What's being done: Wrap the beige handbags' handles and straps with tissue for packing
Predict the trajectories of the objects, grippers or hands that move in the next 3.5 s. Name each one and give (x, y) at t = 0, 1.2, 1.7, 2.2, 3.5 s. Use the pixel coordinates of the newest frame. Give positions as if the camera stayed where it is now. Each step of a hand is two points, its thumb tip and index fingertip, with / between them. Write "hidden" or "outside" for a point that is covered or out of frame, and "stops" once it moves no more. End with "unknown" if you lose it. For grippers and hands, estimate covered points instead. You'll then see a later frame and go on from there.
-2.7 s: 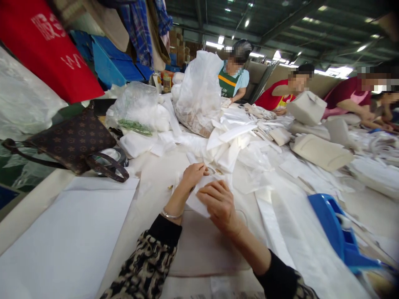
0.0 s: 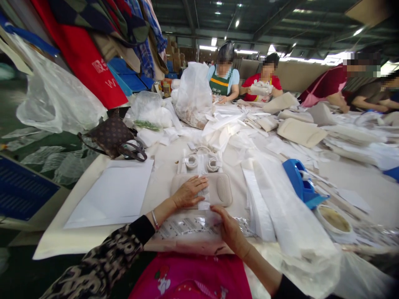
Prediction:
white tissue strip: (203, 199) (202, 213) (202, 209) (203, 188) (202, 185)
right hand: (223, 222)/(212, 211) (208, 237)/(201, 237) (206, 235)/(197, 235) (205, 203)/(200, 206) (208, 182)/(205, 184)

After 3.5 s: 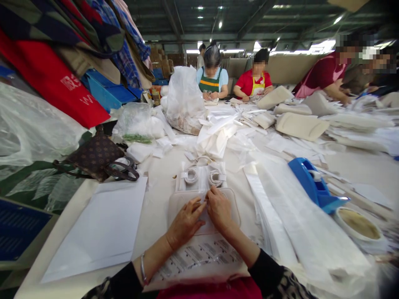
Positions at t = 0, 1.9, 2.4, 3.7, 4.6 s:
right hand: (210, 198)/(207, 201) (355, 203)/(352, 200) (375, 212)/(360, 213) (196, 199)/(196, 203) (227, 184)/(232, 171)

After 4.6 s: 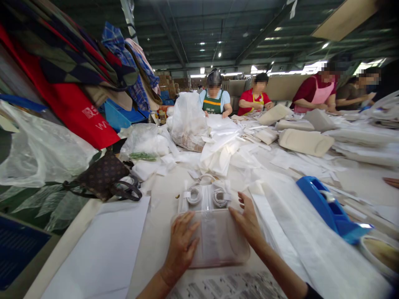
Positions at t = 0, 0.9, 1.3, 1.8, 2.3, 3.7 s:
beige handbag: (211, 233) (215, 212) (214, 214) (215, 218) (215, 222) (215, 234)
white tissue strip: (209, 233) (210, 209) (208, 210) (208, 214) (208, 219) (211, 233)
narrow tissue-wrapped strap: hidden hidden hidden hidden (267, 154) (288, 220)
left hand: (195, 234)/(200, 221) (202, 224)/(205, 208) (201, 225)/(202, 211) unknown
right hand: (232, 206)/(237, 191) (230, 217)/(237, 197) (228, 224)/(229, 204) (265, 159)/(268, 159) (270, 156)/(270, 150) (281, 217)/(276, 218)

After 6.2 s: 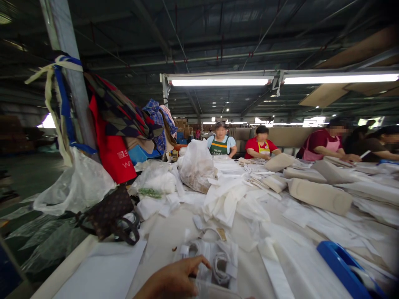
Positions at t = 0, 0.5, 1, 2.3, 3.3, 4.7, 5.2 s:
beige handbag: (209, 282) outside outside outside (224, 296) outside hidden
left hand: (192, 297)/(211, 272) (193, 292)/(207, 263) outside/(206, 265) outside/(203, 286) (235, 279)/(248, 271) (235, 279)/(237, 284) unknown

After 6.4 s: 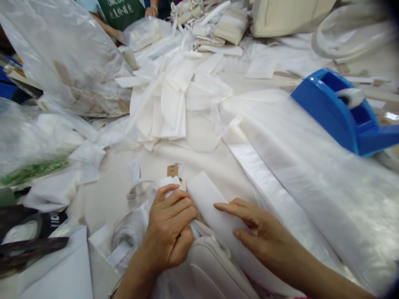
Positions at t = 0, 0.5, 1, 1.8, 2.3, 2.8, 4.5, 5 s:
beige handbag: (193, 270) (191, 245) (195, 257) (191, 279) (162, 202) (192, 282) (183, 217) (183, 218)
white tissue strip: (224, 223) (211, 217) (222, 245) (226, 243) (223, 244) (219, 245) (218, 231) (219, 231)
left hand: (189, 220)/(199, 226) (189, 223)/(197, 227) (197, 222)/(200, 226) (199, 222)/(197, 229) (203, 193)/(198, 196) (201, 218)/(200, 227) (213, 226)/(208, 219) (211, 225)/(206, 221)
right hand: (238, 231)/(215, 207) (220, 253)/(194, 227) (249, 271)/(226, 240) (244, 260)/(248, 265) unknown

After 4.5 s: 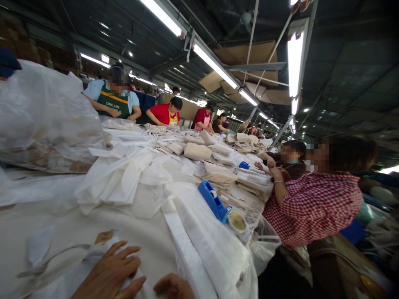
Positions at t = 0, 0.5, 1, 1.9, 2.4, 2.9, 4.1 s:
beige handbag: (109, 287) (110, 287) outside outside (122, 261) outside outside
white tissue strip: (145, 287) (145, 288) (147, 295) (167, 273) hidden hidden hidden
left hand: (142, 279)/(138, 279) (142, 276)/(136, 279) (146, 276)/(138, 275) (163, 269)/(153, 269) (174, 251)/(163, 252) (113, 211)/(125, 198) outside

